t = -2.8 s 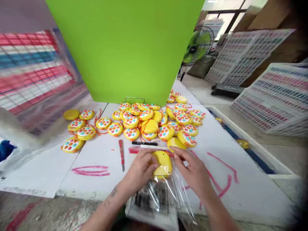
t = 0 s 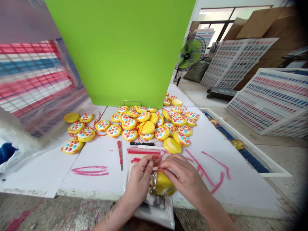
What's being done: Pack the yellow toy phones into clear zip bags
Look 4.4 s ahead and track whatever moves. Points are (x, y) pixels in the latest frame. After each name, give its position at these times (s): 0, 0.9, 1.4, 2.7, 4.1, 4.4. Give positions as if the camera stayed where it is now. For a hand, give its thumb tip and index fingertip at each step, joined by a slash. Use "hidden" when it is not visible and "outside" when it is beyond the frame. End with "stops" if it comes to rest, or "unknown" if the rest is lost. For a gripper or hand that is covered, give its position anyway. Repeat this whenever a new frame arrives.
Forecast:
yellow toy phone: (163, 183) (161, 182) (161, 178) (163, 179) (218, 128) hidden
clear plastic bag: (162, 180) (161, 179) (160, 175) (162, 177) (218, 128) hidden
clear plastic bag: hidden hidden hidden (148, 193) (150, 185) (150, 186)
left hand: (155, 161)/(158, 158) (156, 159)/(164, 158) (147, 155)/(149, 154) (144, 159)/(145, 168) (148, 159)/(150, 169) (147, 160)/(149, 168)
right hand: (163, 167)/(159, 169) (158, 156)/(150, 153) (219, 164)/(214, 160) (178, 159)/(172, 157) (177, 143)/(179, 134) unknown

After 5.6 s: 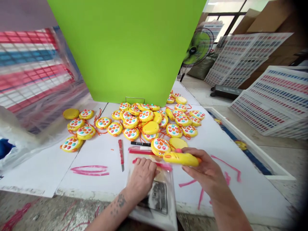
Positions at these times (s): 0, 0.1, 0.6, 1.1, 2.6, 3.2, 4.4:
yellow toy phone: (182, 158) (186, 171) (163, 163) (153, 153) (152, 168) (156, 190) (167, 198)
clear plastic bag: (154, 192) (154, 192) (155, 192) (155, 193) (153, 190) (158, 187) (165, 192)
left hand: (156, 170)/(155, 170) (156, 170)/(156, 165) (156, 172)/(157, 158) (160, 174)/(160, 173) (151, 164)/(152, 167) (154, 165)/(154, 165) (159, 172)/(166, 170)
right hand: (185, 167)/(186, 155) (188, 174)/(189, 165) (172, 168)/(168, 163) (163, 158)/(156, 146) (165, 154)/(161, 150) (165, 158)/(161, 150) (171, 159)/(168, 156)

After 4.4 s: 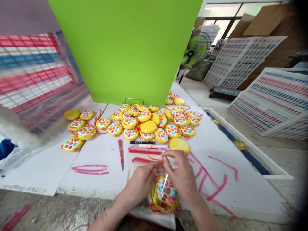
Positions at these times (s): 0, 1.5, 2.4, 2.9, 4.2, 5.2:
yellow toy phone: (165, 194) (162, 181) (250, 106) hidden hidden hidden
yellow toy phone: (180, 146) (180, 146) (180, 146) (186, 144) (174, 154) (153, 172)
clear plastic bag: (163, 189) (162, 179) (250, 105) hidden hidden hidden
clear plastic bag: hidden (150, 194) (152, 188) stops
left hand: (157, 169)/(164, 168) (147, 164)/(148, 168) (152, 164)/(150, 165) (154, 168)/(153, 168) (154, 168)/(157, 165) (152, 165)/(151, 168)
right hand: (169, 157)/(166, 154) (178, 166)/(176, 168) (191, 145)/(197, 134) (186, 146)/(188, 141) (177, 159)/(175, 148) (163, 160)/(157, 153)

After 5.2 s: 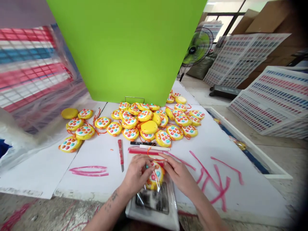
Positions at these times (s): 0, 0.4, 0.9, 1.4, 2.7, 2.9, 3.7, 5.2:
yellow toy phone: (154, 175) (158, 192) (163, 187) (162, 191) (164, 188) (165, 188) (166, 187) (168, 182)
clear plastic bag: (154, 191) (157, 185) (162, 182) (161, 188) (164, 183) (165, 183) (166, 182) (167, 181)
left hand: (153, 168)/(152, 170) (151, 167)/(148, 156) (149, 162)/(153, 165) (150, 164)/(152, 170) (152, 167)/(154, 162) (151, 165)/(155, 165) stops
right hand: (164, 162)/(158, 154) (170, 161)/(165, 151) (169, 161)/(164, 150) (152, 163)/(144, 155) (214, 162)/(212, 153) (201, 162)/(197, 155) (178, 166)/(174, 160) (183, 167)/(180, 168)

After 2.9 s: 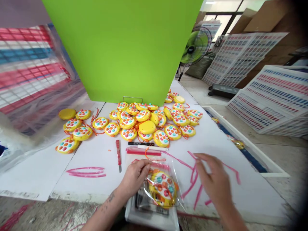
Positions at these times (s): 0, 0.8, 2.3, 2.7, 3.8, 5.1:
yellow toy phone: (163, 189) (164, 187) (165, 182) (166, 184) hidden hidden
yellow toy phone: (161, 139) (161, 139) (161, 139) (161, 139) (161, 138) (160, 160)
left hand: (148, 165)/(153, 165) (148, 164)/(152, 165) (147, 166)/(153, 167) (148, 166)/(149, 177) (153, 171)/(151, 170) (153, 170)/(153, 173)
right hand: (199, 162)/(194, 155) (175, 166)/(172, 159) (181, 166)/(177, 168) (178, 163)/(174, 168) (164, 143)/(166, 131) (165, 158)/(161, 148)

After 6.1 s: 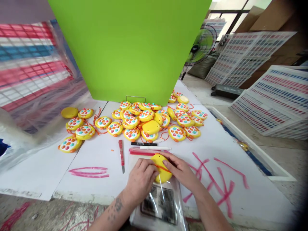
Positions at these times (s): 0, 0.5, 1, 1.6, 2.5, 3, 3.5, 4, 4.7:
yellow toy phone: (162, 168) (163, 168) (162, 168) (162, 168) (162, 168) (162, 168) (159, 168) (166, 159) (171, 157)
left hand: (156, 171)/(158, 172) (158, 173)/(159, 170) (157, 172)/(159, 170) (156, 171)/(158, 170) (156, 171)/(159, 170) (159, 175)/(159, 165) (156, 174)/(154, 156) (159, 175)/(156, 170) (158, 169)/(159, 169)
right hand: (164, 161)/(158, 153) (165, 161)/(158, 153) (164, 161)/(159, 152) (164, 161)/(159, 153) (164, 160)/(158, 153) (166, 161)/(162, 151) (167, 167)/(163, 153) (173, 156)/(170, 145) (177, 153)/(174, 144)

